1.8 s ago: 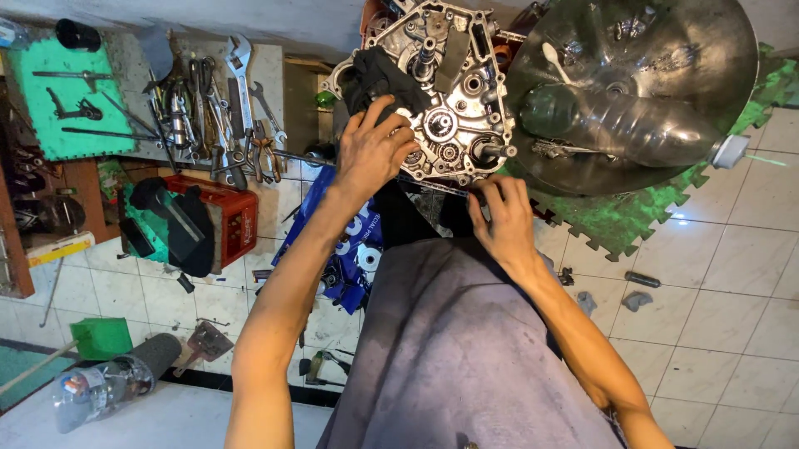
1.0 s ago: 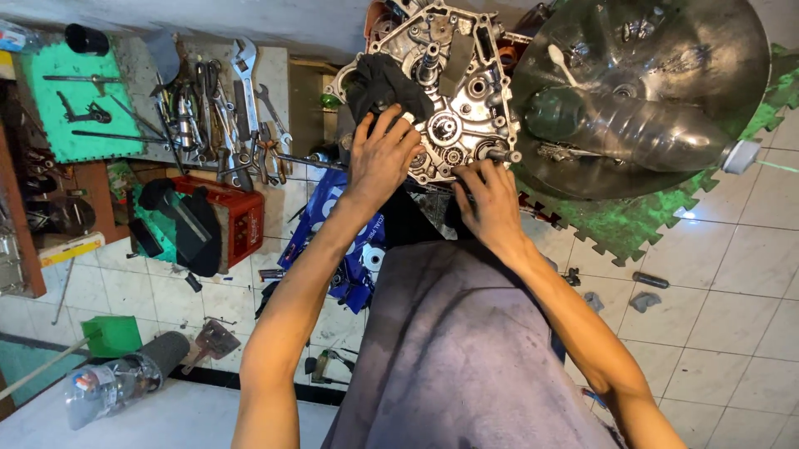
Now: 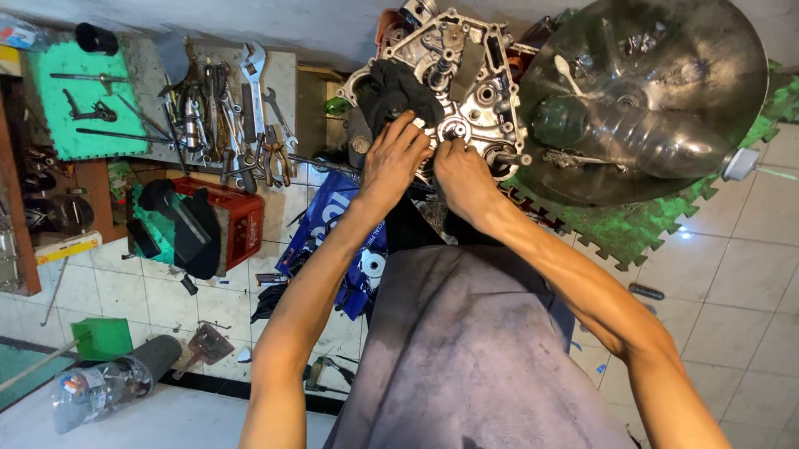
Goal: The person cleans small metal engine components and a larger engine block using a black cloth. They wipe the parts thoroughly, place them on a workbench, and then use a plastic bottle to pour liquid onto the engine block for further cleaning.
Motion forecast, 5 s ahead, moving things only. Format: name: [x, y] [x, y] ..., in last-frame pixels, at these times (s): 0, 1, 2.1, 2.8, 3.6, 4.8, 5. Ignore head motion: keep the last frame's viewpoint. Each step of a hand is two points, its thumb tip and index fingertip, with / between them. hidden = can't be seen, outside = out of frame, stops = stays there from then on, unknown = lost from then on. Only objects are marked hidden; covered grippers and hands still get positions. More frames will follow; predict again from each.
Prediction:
left hand: [432, 153]/[425, 142] [431, 154]/[426, 142] [424, 154]/[426, 138] [415, 161]/[437, 142] [442, 196]/[455, 165] [439, 166]/[426, 152] [448, 165]/[431, 151]
right hand: [461, 179]/[452, 157] [490, 198]/[493, 182] [494, 198]/[470, 168] [475, 185]/[476, 166] [484, 198]/[471, 175] [468, 177]/[476, 177] [468, 174]/[475, 173]

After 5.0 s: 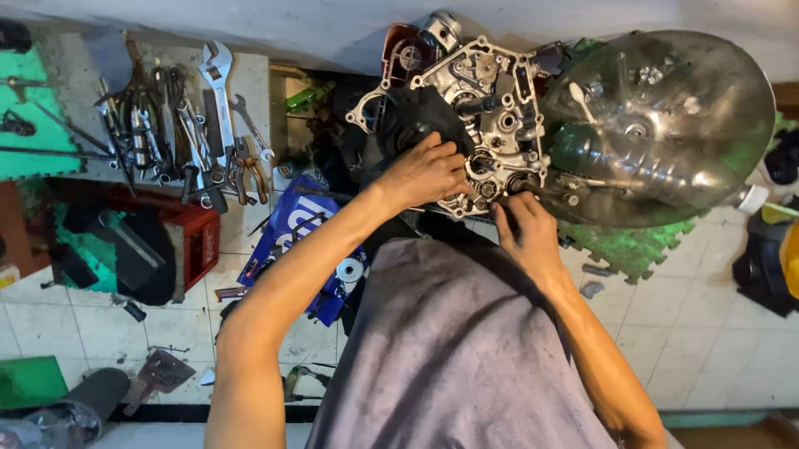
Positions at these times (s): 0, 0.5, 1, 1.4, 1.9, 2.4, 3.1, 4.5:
black cloth: [418, 118] [433, 125] [437, 126] [438, 126] [421, 130] [423, 132] [418, 137] [424, 131]
left hand: [469, 196]/[449, 181] [478, 192]/[465, 175] [478, 195]/[469, 177] [478, 192]/[472, 172] [457, 192]/[459, 177] [460, 193]/[457, 181] [453, 193]/[453, 182] [448, 195]/[453, 184]
right hand: [495, 209]/[502, 207] [498, 206]/[502, 204] [498, 207]/[501, 204] [500, 207]/[503, 203] [497, 219]/[504, 206] [468, 213]/[481, 185] [463, 206]/[470, 198] [490, 218]/[492, 205]

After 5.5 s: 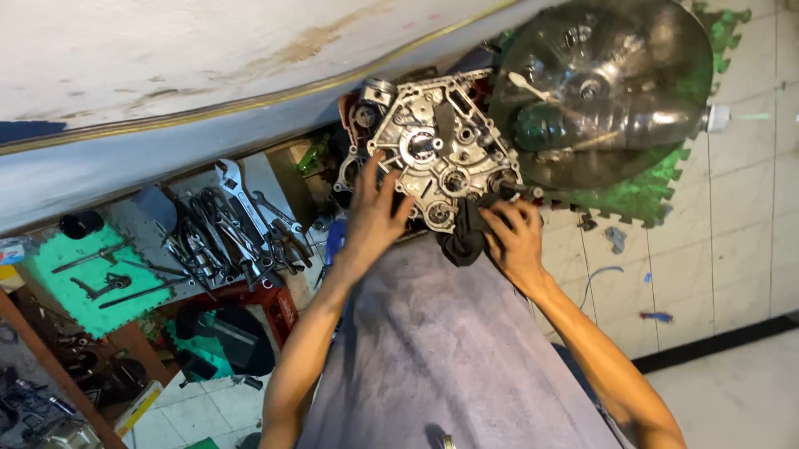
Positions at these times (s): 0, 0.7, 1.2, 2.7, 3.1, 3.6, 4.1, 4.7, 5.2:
black cloth: [464, 232] [457, 232] [459, 221] [447, 208] [445, 216] [445, 225] [456, 199] [454, 184] [470, 243]
left hand: [412, 195]/[395, 168] [423, 201]/[401, 170] [422, 200]/[401, 169] [431, 194]/[437, 171] [457, 201]/[447, 176] [440, 227]/[443, 196] [440, 209]/[438, 197] [453, 195]/[451, 177] [462, 241]/[462, 227]
right hand: [488, 232]/[483, 211] [474, 230]/[473, 204] [474, 240]/[479, 210] [470, 236]/[466, 227] [457, 240]/[454, 233] [481, 230]/[481, 209] [457, 204]/[469, 174] [463, 195]/[466, 168] [483, 239]/[484, 221]

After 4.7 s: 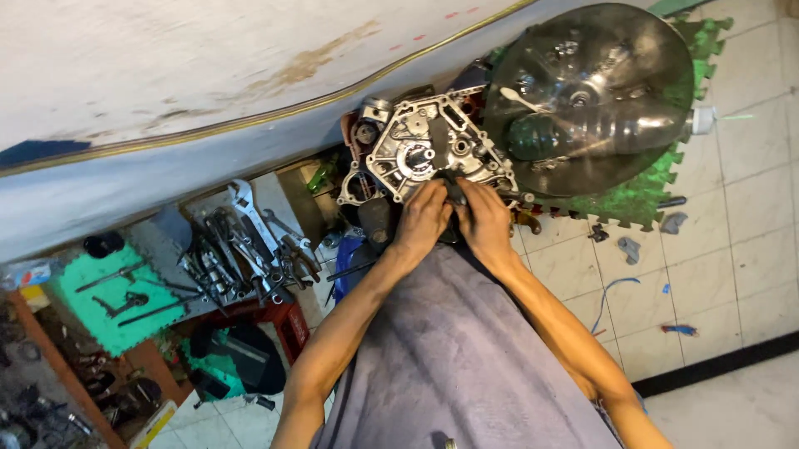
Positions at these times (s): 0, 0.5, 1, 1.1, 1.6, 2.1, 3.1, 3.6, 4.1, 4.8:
black cloth: [452, 195] [466, 251] [579, 126] [571, 140] [677, 186] [585, 215] [495, 104] [433, 138] [454, 113] [438, 111]
grey sandpaper strip: [438, 138] [438, 138] [438, 138] [436, 139] [472, 125] [336, 177] hidden hidden hidden hidden
left hand: [452, 205]/[449, 187] [460, 249]/[458, 236] [425, 126]/[420, 121] [434, 121]/[434, 103] [443, 149]/[441, 140] [311, 191]/[302, 181] [363, 174]/[362, 169] [408, 149]/[398, 129] [407, 162]/[392, 125] [410, 164]/[390, 135]
right hand: [460, 204]/[462, 179] [479, 247]/[479, 229] [632, 133]/[633, 117] [639, 129]/[639, 112] [762, 175]/[734, 165] [658, 174]/[634, 175] [526, 98]/[515, 82] [450, 159]/[421, 134] [450, 92]/[443, 70] [411, 123]/[420, 101]

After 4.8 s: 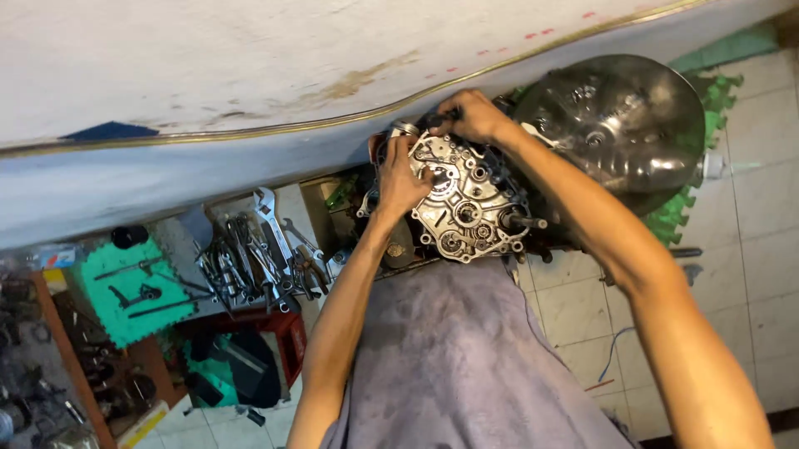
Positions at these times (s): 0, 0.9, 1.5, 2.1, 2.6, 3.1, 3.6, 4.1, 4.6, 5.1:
black cloth: [459, 125] [487, 135] [517, 127] [374, 179] [377, 183] [400, 147] [397, 147] [382, 175] [346, 161] [255, 226]
left hand: [430, 172]/[414, 142] [403, 164]/[388, 136] [372, 177]/[370, 172] [380, 180]/[362, 163] [398, 177]/[388, 183] [426, 186]/[410, 159] [424, 188]/[409, 156] [396, 197]/[396, 181] [364, 171]/[358, 152] [245, 216]/[239, 211]
right hand: [433, 134]/[443, 115] [487, 147]/[491, 117] [522, 138]/[515, 106] [505, 217]/[505, 202] [504, 220]/[501, 213] [494, 220]/[491, 213] [509, 225]/[508, 218] [560, 211]/[558, 205] [671, 214]/[672, 215] [653, 205]/[654, 205]

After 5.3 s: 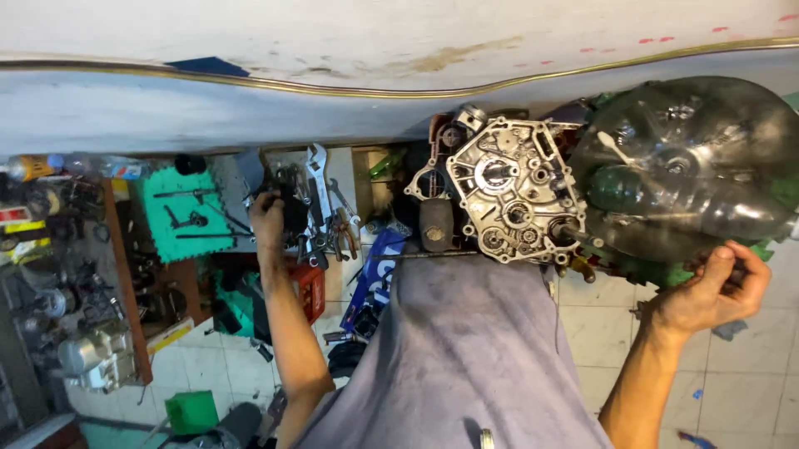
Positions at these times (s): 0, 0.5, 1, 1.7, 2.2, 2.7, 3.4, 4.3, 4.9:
black cloth: [290, 215] [322, 225] [409, 181] [422, 181] [434, 182] stops
clear plastic squirt bottle: [687, 201] [687, 201] [687, 201] [686, 198] [637, 138] stops
large round metal basin: [684, 168] [684, 168] [684, 168] [684, 168] [684, 168] [684, 168] [684, 168] [669, 194] [676, 180]
left hand: [278, 204]/[278, 197] [317, 209]/[315, 204] [414, 200]/[411, 189] [464, 177]/[457, 180] [500, 209]/[493, 210] [499, 215]/[494, 213] [516, 229]/[509, 227] [530, 246]/[523, 245] [472, 194]/[475, 194]
right hand: [718, 252]/[719, 252] [708, 253]/[708, 252] [695, 249]/[692, 251] [712, 218]/[757, 218] [645, 233]/[632, 203] [609, 232]/[609, 204] [662, 210]/[680, 193] [705, 273]/[747, 262] [608, 225]/[609, 201]

